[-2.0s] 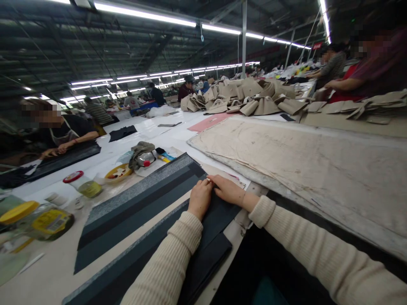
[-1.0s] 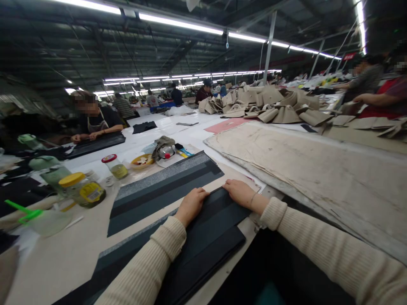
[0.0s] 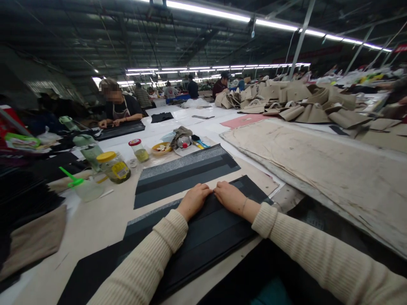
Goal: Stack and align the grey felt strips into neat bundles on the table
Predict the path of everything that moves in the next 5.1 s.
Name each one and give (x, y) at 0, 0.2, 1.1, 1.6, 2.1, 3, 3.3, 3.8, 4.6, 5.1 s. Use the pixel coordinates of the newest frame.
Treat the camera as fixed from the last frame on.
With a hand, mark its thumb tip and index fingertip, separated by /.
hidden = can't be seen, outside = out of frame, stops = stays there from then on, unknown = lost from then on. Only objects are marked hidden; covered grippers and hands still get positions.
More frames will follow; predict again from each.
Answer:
dark grey felt strip: (197, 222) (199, 223) (204, 220) (208, 217) (211, 214) (211, 217) (212, 216) (214, 216) (171, 208) (179, 248)
left hand: (207, 195)/(214, 194) (198, 197)/(205, 196) (175, 210)/(183, 208) (159, 215)/(167, 212) (147, 221)/(156, 218) (120, 235)/(133, 230) (116, 239)/(133, 232) (120, 232)/(128, 227) (68, 236)/(76, 226) unknown
right hand: (216, 194)/(217, 196) (215, 194)/(217, 196) (192, 206)/(195, 205) (182, 210)/(185, 210) (168, 218)/(172, 217) (142, 229)/(144, 230) (134, 235)/(140, 234) (139, 232)/(140, 225) (234, 170)/(232, 169) (259, 240)/(242, 233)

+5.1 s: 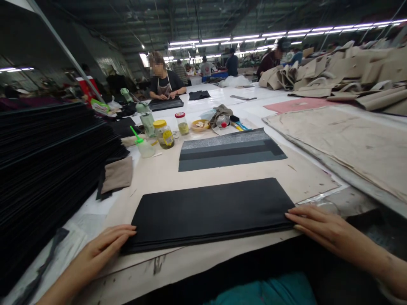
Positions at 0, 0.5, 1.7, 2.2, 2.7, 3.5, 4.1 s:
dark grey felt strip: (211, 212) (224, 221) stops
dark grey felt strip: (228, 150) (228, 150) (219, 150) hidden hidden (230, 188) (233, 185)
right hand: (304, 230)/(285, 218) (278, 188)/(267, 187) (261, 153)/(259, 152) (261, 156)/(259, 150) (284, 149)/(271, 161) (300, 177)/(300, 172) (302, 175)/(298, 172)

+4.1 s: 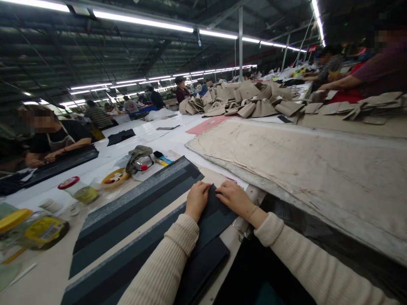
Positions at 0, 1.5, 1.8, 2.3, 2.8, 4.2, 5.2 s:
dark grey felt strip: (156, 254) (153, 263) (156, 260) (158, 261) (162, 260) (171, 247) (176, 246)
left hand: (208, 188)/(212, 186) (196, 201)/(203, 199) (187, 206)/(194, 203) (182, 211)/(189, 207) (174, 218)/(183, 213) (129, 253)/(143, 243) (87, 286)/(104, 273)
right hand: (218, 196)/(216, 193) (213, 195)/(209, 197) (213, 195)/(209, 198) (198, 206)/(197, 208) (183, 215)/(186, 216) (148, 244)/(155, 242) (110, 273)/(113, 274)

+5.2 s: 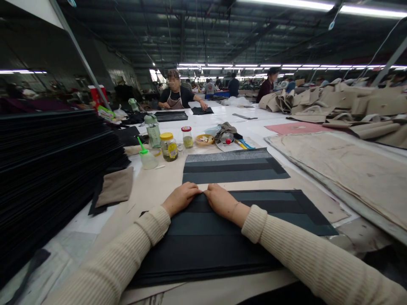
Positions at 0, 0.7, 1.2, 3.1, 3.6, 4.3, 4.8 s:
dark grey felt strip: (247, 213) (252, 215) (254, 217) (232, 245) stops
dark grey felt strip: (232, 166) (232, 166) (232, 166) (232, 166) (232, 166) (227, 166) (209, 133)
left hand: (196, 193)/(203, 194) (180, 194)/(187, 195) (174, 197)/(183, 196) unknown
right hand: (210, 196)/(208, 198) (195, 197)/(193, 198) (188, 197)/(187, 199) (316, 231)/(299, 226) (272, 167)/(268, 169) (293, 159)/(288, 155) (275, 170)/(269, 169)

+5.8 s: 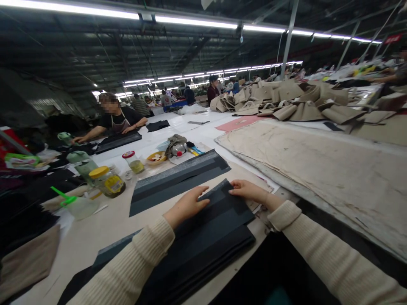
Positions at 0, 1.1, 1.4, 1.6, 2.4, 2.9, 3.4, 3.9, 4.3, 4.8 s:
dark grey felt strip: (175, 233) (189, 224) (190, 224) (190, 224) (181, 235) (177, 241) (172, 243) (174, 240) (176, 239) (177, 238)
left hand: (208, 201)/(210, 187) (233, 185)/(236, 185) (233, 186)/(236, 187) (233, 186)/(238, 184) (221, 192)/(226, 192) (213, 197)/(216, 198) (201, 204)/(205, 203) (186, 210)/(193, 207) (178, 214)/(185, 212) (170, 219)/(178, 217)
right hand: (228, 193)/(227, 191) (242, 190)/(239, 188) (243, 187)/(235, 176) (241, 188)/(229, 176) (235, 190)/(232, 192) (221, 195)/(221, 197) (211, 200)/(211, 201) (201, 205)/(204, 205) (193, 210)/(198, 211) (179, 217)/(183, 219)

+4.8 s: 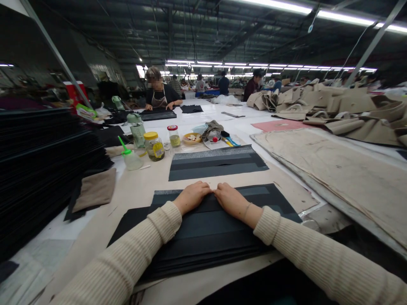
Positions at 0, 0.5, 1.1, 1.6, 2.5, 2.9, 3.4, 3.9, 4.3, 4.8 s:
dark grey felt strip: (221, 211) (224, 210) (222, 211) (220, 213) (218, 212) (221, 211) (208, 212) (196, 194) (201, 229) (215, 224)
left hand: (206, 194)/(212, 194) (194, 195)/(200, 196) (179, 197)/(186, 198) (160, 199)/(169, 200) (143, 202)/(152, 203) (156, 202)/(161, 202) (155, 201)/(157, 201) (81, 231)/(97, 218) (88, 255)/(97, 252) (207, 179)/(206, 184)
right hand: (215, 195)/(216, 198) (201, 198)/(203, 200) (188, 199)/(190, 201) (177, 200)/(176, 202) (165, 203)/(167, 199) (166, 203)/(166, 201) (236, 185)/(236, 187) (299, 213)/(284, 200) (288, 252)/(273, 236) (252, 182)/(246, 182)

